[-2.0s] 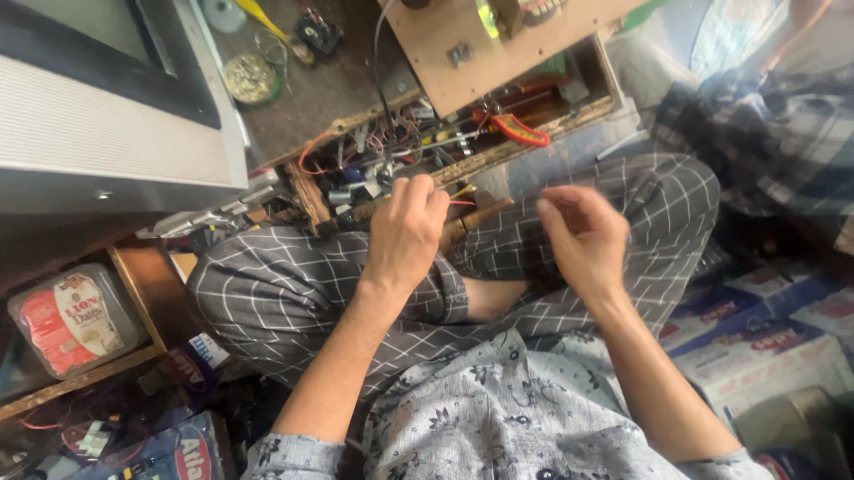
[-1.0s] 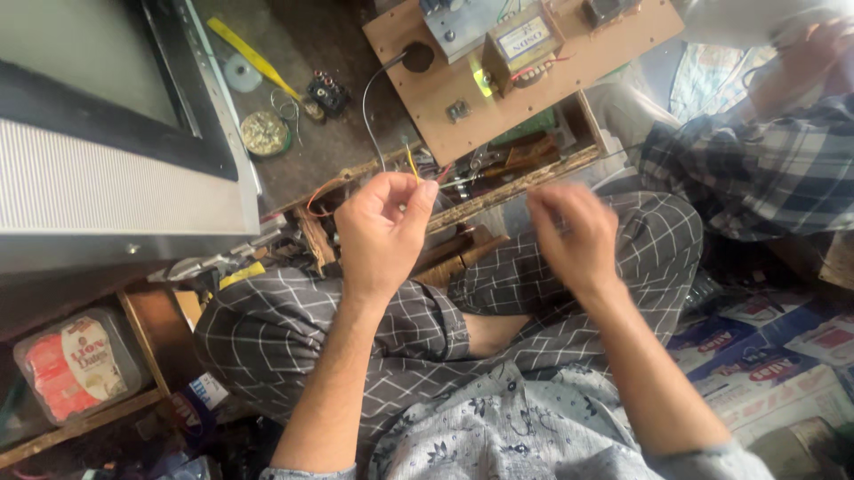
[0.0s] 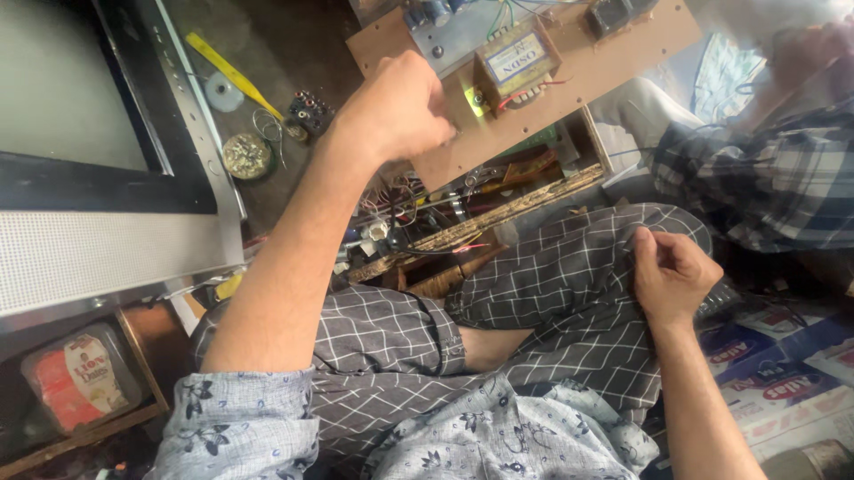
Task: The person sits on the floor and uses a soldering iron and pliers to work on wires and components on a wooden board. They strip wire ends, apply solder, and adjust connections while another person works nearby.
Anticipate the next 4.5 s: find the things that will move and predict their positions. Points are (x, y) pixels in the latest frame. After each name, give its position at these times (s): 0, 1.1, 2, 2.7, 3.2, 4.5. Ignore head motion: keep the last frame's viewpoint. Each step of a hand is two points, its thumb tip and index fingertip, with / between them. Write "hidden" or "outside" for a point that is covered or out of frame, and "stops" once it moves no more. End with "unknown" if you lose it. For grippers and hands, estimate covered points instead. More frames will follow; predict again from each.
left hand: (443, 129)/(436, 113) (436, 105)/(440, 111) (422, 116)/(425, 121) (445, 262)/(440, 271) (484, 296)/(475, 296) (470, 270)/(467, 271)
right hand: (645, 229)/(650, 239) (649, 228)/(652, 243) (647, 228)/(651, 241) (648, 227)/(654, 238) (657, 224)/(660, 231) (617, 216)/(606, 210)

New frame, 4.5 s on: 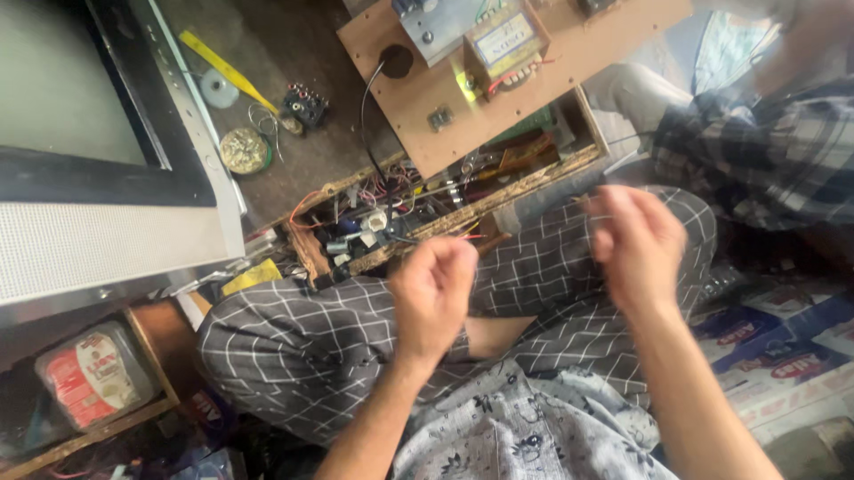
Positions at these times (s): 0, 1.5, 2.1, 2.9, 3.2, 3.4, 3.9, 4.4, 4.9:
wooden board with transformer and circuit: (504, 47) (504, 47) (504, 47) (503, 40) (499, 35) (500, 28) (502, 19) (501, 10) outside
black cable with red and yellow wire ends: (370, 153) (364, 135) (358, 162) (330, 160) (330, 155) (327, 152) (326, 141) (323, 109) (336, 91)
left hand: (470, 256)/(467, 256) (495, 153)/(489, 149) (459, 203)/(460, 210) (425, 173)/(423, 147) (420, 171)/(419, 143) (417, 167)/(421, 139) (415, 166)/(419, 135) (414, 164)/(418, 127) (431, 135)/(403, 94)
right hand: (616, 197)/(606, 192) (624, 184)/(617, 171) (508, 188)/(530, 151) (467, 135)/(454, 139) (474, 124)/(459, 131) (477, 117)/(456, 126) (482, 110)/(461, 136) (480, 101)/(465, 113) (435, 113)/(430, 73)

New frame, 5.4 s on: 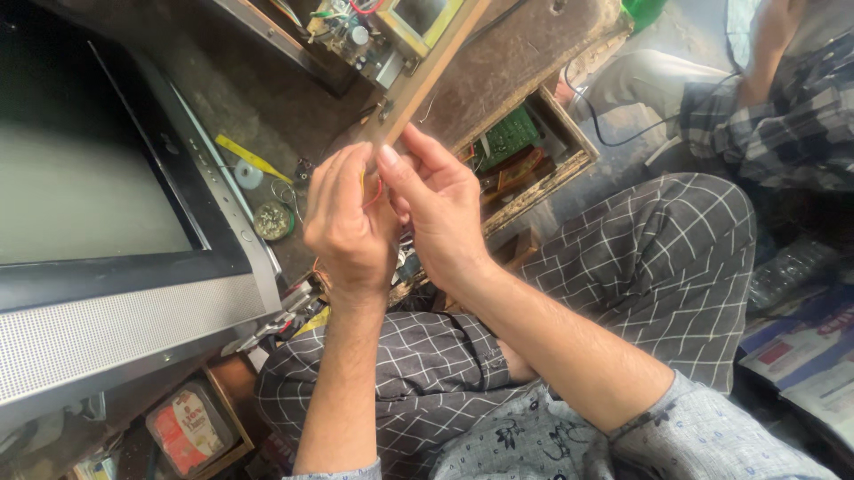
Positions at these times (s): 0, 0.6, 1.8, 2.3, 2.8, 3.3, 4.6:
wooden board with transformer and circuit: (424, 37) (451, 45) (464, 61) stops
black cable with red and yellow wire ends: (320, 166) (323, 174) (330, 209) (337, 190) (336, 186) (321, 182) (330, 180)
left hand: (392, 167)/(362, 144) (407, 179)/(395, 160) (436, 213)/(405, 217) (439, 174)/(440, 143) (448, 177)/(451, 179) (437, 144)/(440, 145) (447, 132)/(451, 134)
right hand: (388, 156)/(387, 121) (471, 118)/(465, 96) outside/(793, 126) (498, 194)/(535, 176) (486, 180)/(513, 146) (515, 135)/(539, 103) (551, 75)/outside

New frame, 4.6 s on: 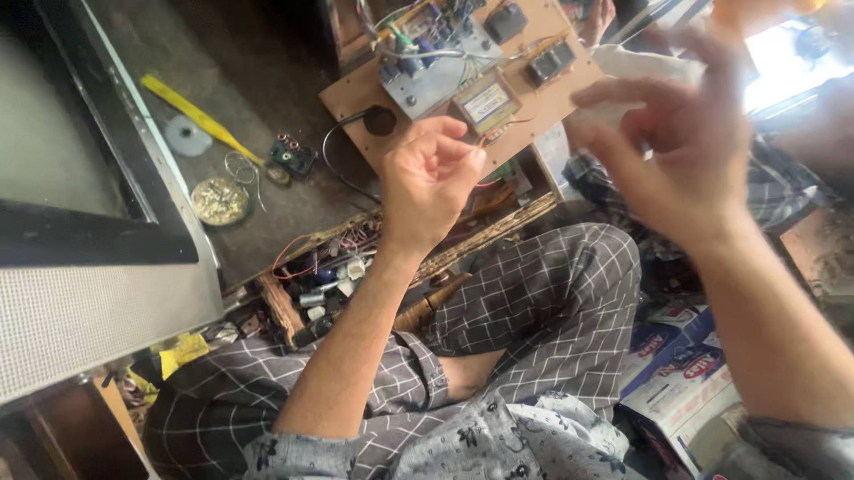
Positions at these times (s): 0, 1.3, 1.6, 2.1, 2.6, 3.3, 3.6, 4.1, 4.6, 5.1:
left hand: (476, 153)/(476, 155) (485, 153)/(485, 149) (485, 151)/(485, 139) (484, 145)/(486, 133) (482, 140)/(482, 130) (484, 136)/(482, 129) (484, 135)/(481, 129) (484, 138)/(482, 130) (471, 143)/(480, 122) (473, 139)/(480, 124)
right hand: (599, 130)/(667, 58) (506, 146)/(517, 120) (506, 146)/(540, 111) (503, 142)/(540, 129) (519, 148)/(534, 131) (499, 148)/(494, 137) (502, 145)/(499, 134) (498, 139)/(500, 129) (498, 143)/(499, 162) (502, 155)/(508, 143)

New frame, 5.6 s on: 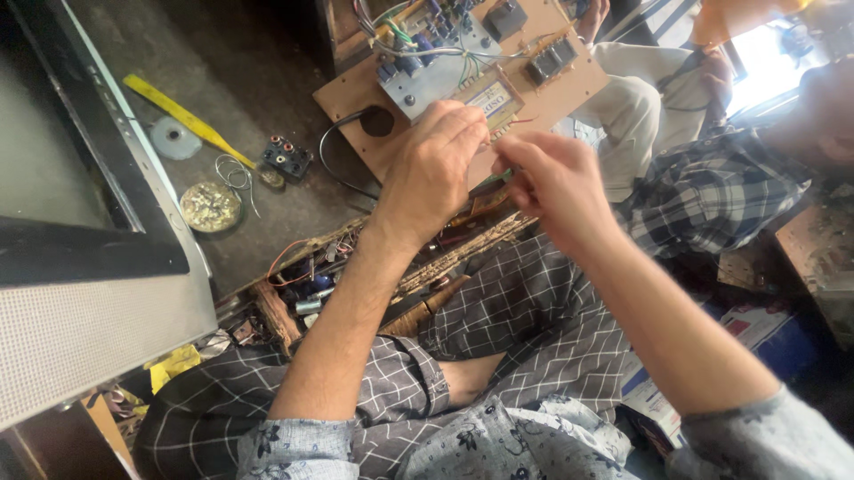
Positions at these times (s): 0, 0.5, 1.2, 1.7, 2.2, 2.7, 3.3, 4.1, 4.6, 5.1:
black cable with red and yellow wire ends: (332, 176) (333, 176) (333, 176) (333, 174) (333, 174) (332, 173) (335, 177) (336, 176) (332, 161) (363, 188)
left hand: (476, 142)/(483, 124) (477, 141)/(483, 124) (480, 139)/(485, 123) (474, 142)/(485, 121) (479, 140)/(485, 121) (478, 140)/(485, 122) (483, 133)/(485, 118) (480, 141)/(487, 123) (486, 151)/(486, 120) (291, 159)/(273, 123)
right hand: (517, 146)/(507, 160) (504, 158)/(500, 143) (504, 156)/(508, 144) (495, 141)/(500, 136) (507, 157)/(510, 139) (497, 148)/(495, 137) (516, 141)/(518, 135) (513, 144)/(511, 142) (529, 150)/(523, 146) (586, 224)/(579, 212)

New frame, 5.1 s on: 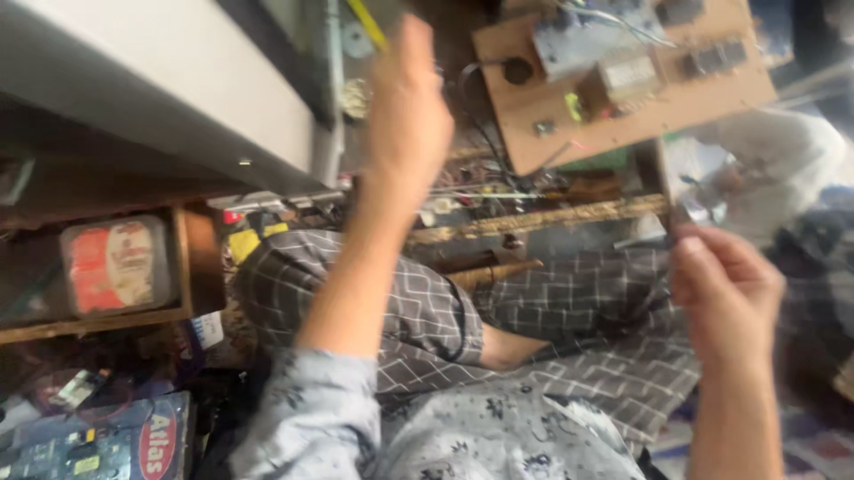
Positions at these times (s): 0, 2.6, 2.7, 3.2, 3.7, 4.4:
coiled solder wire: hidden hidden (460, 66) (431, 243) (518, 203) (575, 151)
left hand: (430, 83)/(429, 46) (414, 32)/(421, 20) (432, 55)/(436, 50) (413, 248)/(421, 241) (508, 204)/(509, 192) (572, 152)/(570, 145)
right hand: (687, 243)/(684, 231) (576, 247)/(575, 230) (550, 227)/(548, 215) (500, 185)/(489, 179) (480, 186)/(469, 183) (610, 293)/(582, 289)

